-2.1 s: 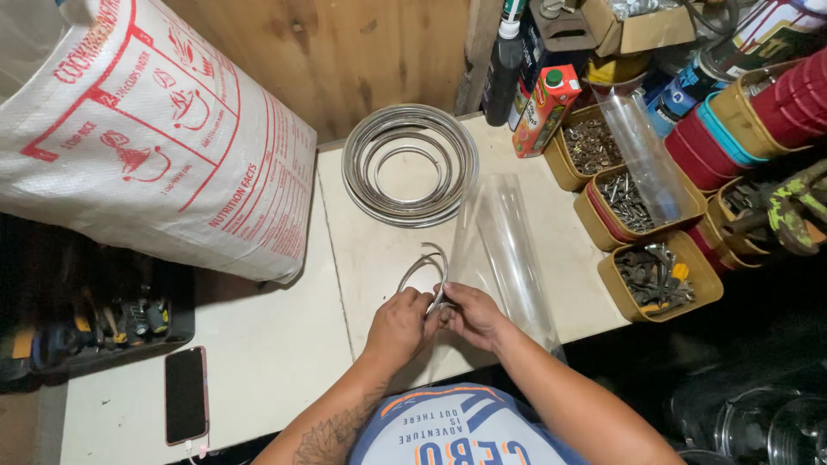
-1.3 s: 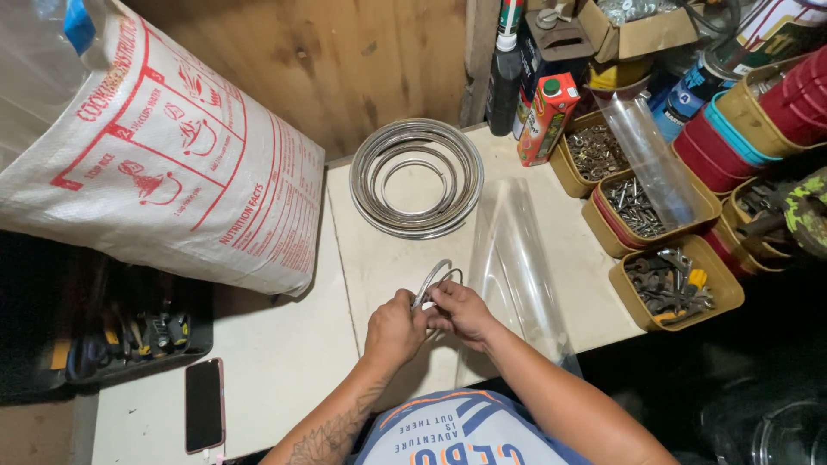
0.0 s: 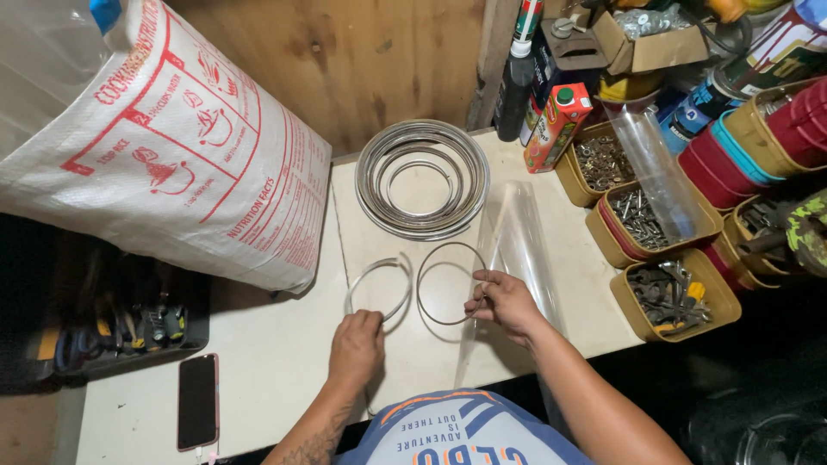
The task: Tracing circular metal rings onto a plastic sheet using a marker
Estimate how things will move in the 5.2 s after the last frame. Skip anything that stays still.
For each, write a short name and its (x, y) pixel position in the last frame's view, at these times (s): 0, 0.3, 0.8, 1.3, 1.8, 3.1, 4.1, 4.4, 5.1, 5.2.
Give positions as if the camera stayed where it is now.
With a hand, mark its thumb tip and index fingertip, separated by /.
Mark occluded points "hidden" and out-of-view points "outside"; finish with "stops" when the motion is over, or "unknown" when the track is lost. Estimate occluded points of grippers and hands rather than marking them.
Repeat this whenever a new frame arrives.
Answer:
shiny silver split ring: (379, 292) (362, 298) (375, 235) stops
thin dark metal ring: (452, 283) (454, 283) (450, 314) (461, 316) (462, 312) (537, 299) (480, 288) (485, 290) (467, 313) (468, 317)
rolled clear plastic sheet: (516, 274) (516, 274) (516, 274) (516, 274) (516, 274) (523, 295) (527, 276) (527, 277) (505, 284) (506, 289)
left hand: (380, 332)/(380, 323) (389, 317)/(387, 307) (429, 330)/(416, 304) (418, 332)/(414, 314) (424, 332)/(416, 314) (490, 336)/(488, 302) (498, 366)/(475, 327) (452, 330)/(459, 316) (432, 365)/(419, 349) (431, 357)/(431, 331)
right hand: (485, 288)/(474, 277) (492, 290)/(484, 279) (491, 316)/(480, 311) (504, 321)/(498, 321) (501, 328)/(500, 319) (572, 328)/(570, 320) (510, 307)/(502, 306) (512, 303)/(508, 307) (474, 344)/(491, 304) (474, 351)/(489, 311)

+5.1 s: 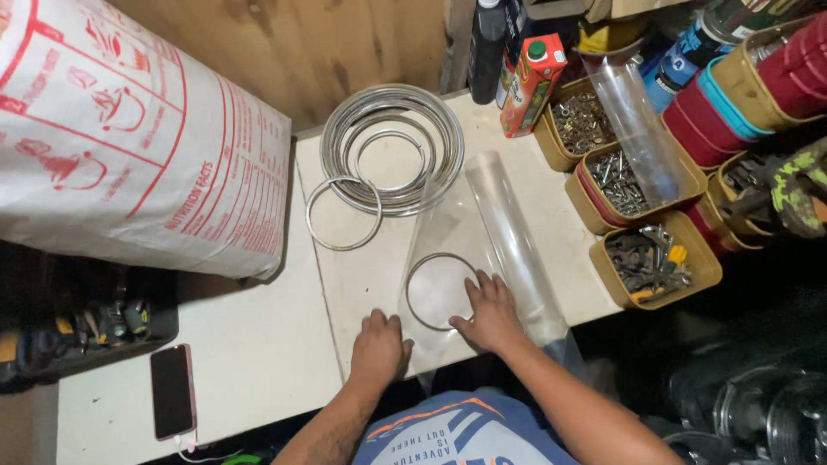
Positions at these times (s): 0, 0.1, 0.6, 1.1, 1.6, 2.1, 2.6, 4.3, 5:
left hand: (409, 344)/(395, 328) (408, 336)/(406, 310) (409, 353)/(394, 281) (412, 352)/(393, 281) (412, 352)/(394, 278) (409, 353)/(392, 278) (410, 351)/(390, 279) (768, 83)/(765, 83) outside
right hand: (452, 321)/(468, 278) (451, 328)/(467, 286) (457, 340)/(477, 295) (465, 321)/(487, 289) (460, 326)/(480, 291) (491, 309)/(492, 280) (497, 312)/(489, 290) unknown

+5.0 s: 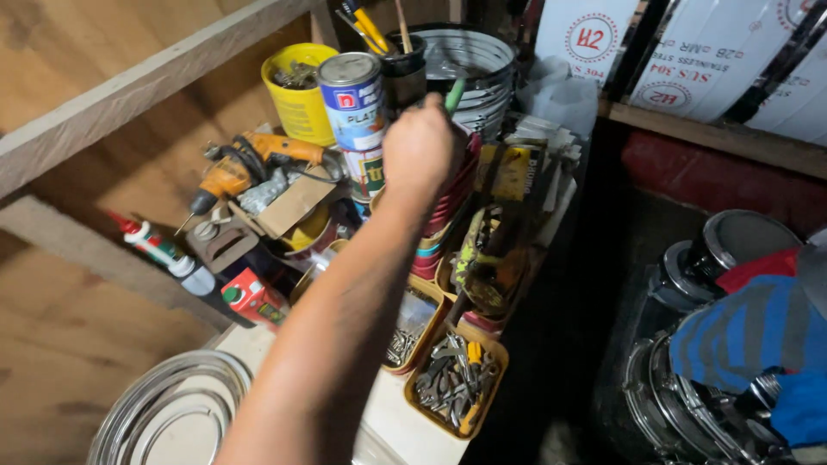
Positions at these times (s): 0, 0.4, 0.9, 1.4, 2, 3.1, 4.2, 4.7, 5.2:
green marker: (454, 97) (280, 381) outside outside outside outside outside outside outside
black marker cap: hidden (252, 411) outside outside outside outside hidden hidden hidden
left hand: (435, 121)/(438, 114) (241, 425)/(246, 417) outside outside outside outside outside outside outside

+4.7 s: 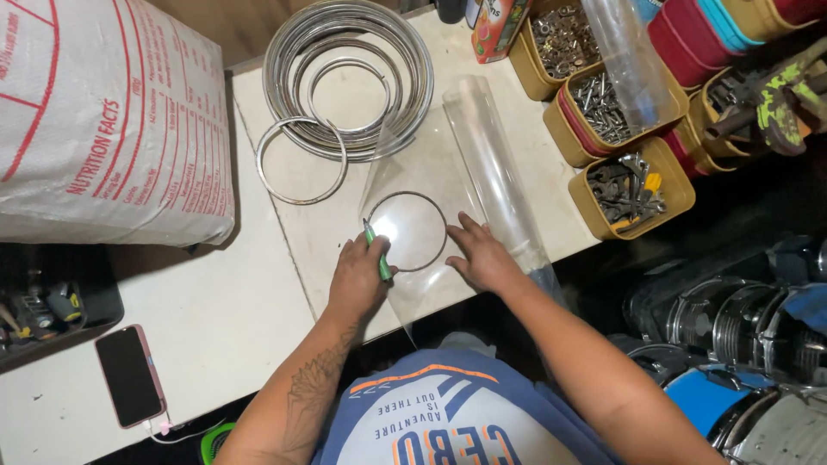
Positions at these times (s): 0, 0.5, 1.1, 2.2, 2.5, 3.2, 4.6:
green marker: (377, 251) (382, 259) (369, 258) (361, 258) (361, 258) (360, 258) (397, 199)
left hand: (394, 271)/(386, 251) (399, 279)/(392, 251) (393, 286)/(379, 246) (383, 290)/(367, 246) (383, 289)/(368, 246) (383, 289)/(368, 246) (415, 202)/(403, 187)

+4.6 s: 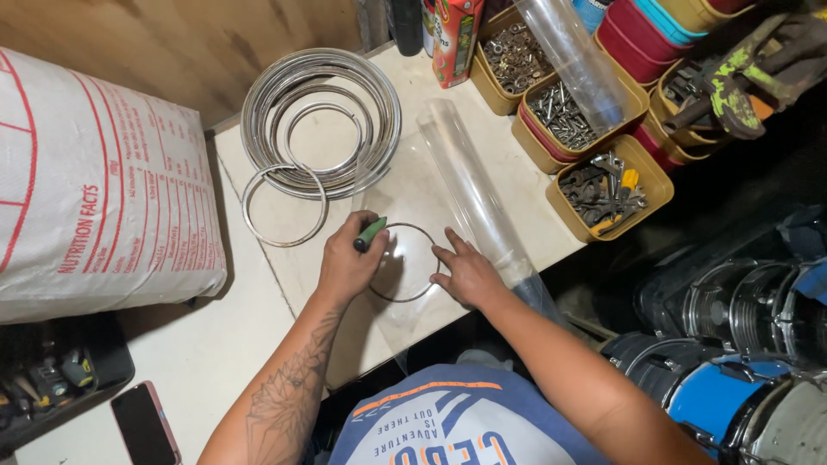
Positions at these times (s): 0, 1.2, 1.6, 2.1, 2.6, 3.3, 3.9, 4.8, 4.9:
green marker: (371, 232) (432, 223) (429, 217) (392, 208) (361, 225) (355, 275) (373, 303) (409, 309) (412, 309)
left hand: (388, 234)/(376, 220) (439, 234)/(430, 226) (436, 228)/(425, 218) (399, 217)/(391, 208) (369, 233)/(362, 223) (361, 284)/(356, 273) (379, 312)/(376, 298) (415, 320)/(409, 305) (418, 320)/(413, 304)

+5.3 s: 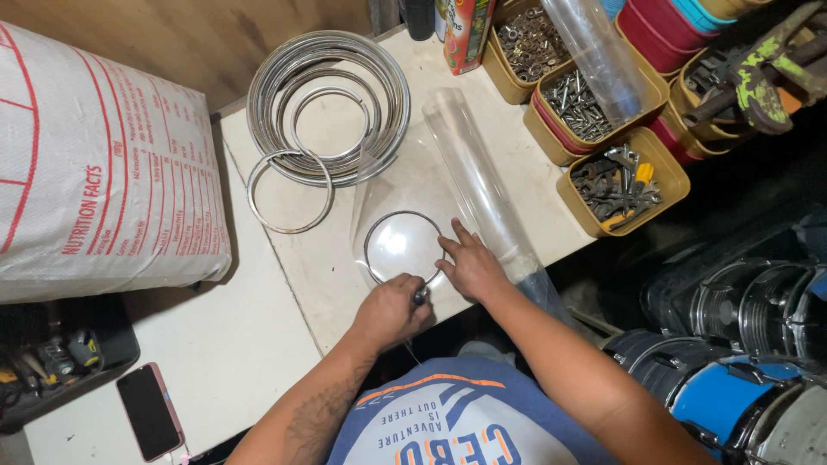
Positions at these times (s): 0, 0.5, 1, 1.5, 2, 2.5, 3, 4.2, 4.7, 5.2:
green marker: (421, 296) (323, 269) (417, 305) (429, 304) (386, 309) (404, 288) (417, 271) (446, 272) (430, 267) (410, 262)
left hand: (426, 309)/(423, 290) (330, 277)/(319, 265) (424, 313)/(424, 295) (428, 311)/(430, 293) (394, 320)/(391, 301) (410, 298)/(407, 281) (424, 280)/(421, 263) (441, 286)/(445, 261) (432, 296)/(443, 276) (413, 279)/(414, 261)
right hand: (438, 265)/(441, 239) (439, 265)/(442, 240) (439, 265)/(441, 240) (439, 265)/(441, 240) (439, 266)/(441, 240) (439, 266)/(441, 240) (432, 291)/(440, 240) (451, 288)/(441, 241) (447, 285)/(441, 239) (433, 275)/(441, 239)

